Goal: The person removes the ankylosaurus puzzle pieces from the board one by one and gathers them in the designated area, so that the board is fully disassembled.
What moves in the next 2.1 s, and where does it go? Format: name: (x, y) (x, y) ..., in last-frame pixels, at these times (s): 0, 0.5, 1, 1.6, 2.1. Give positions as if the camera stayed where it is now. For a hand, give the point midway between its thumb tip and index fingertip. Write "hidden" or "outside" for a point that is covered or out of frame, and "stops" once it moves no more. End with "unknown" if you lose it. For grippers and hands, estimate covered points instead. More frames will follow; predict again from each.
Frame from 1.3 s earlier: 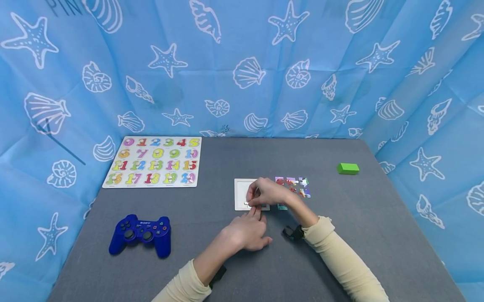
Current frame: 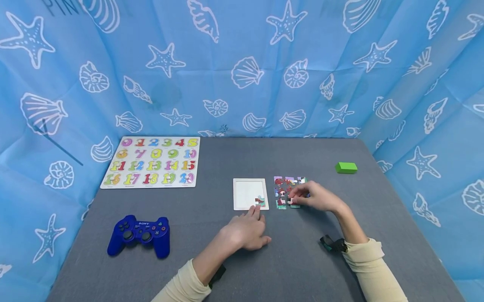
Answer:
white, teal and red puzzle piece: (260, 200) (260, 200) (261, 200) (260, 200) (285, 197)
right hand: (295, 200) (292, 202) (270, 201) (266, 200) (289, 196)

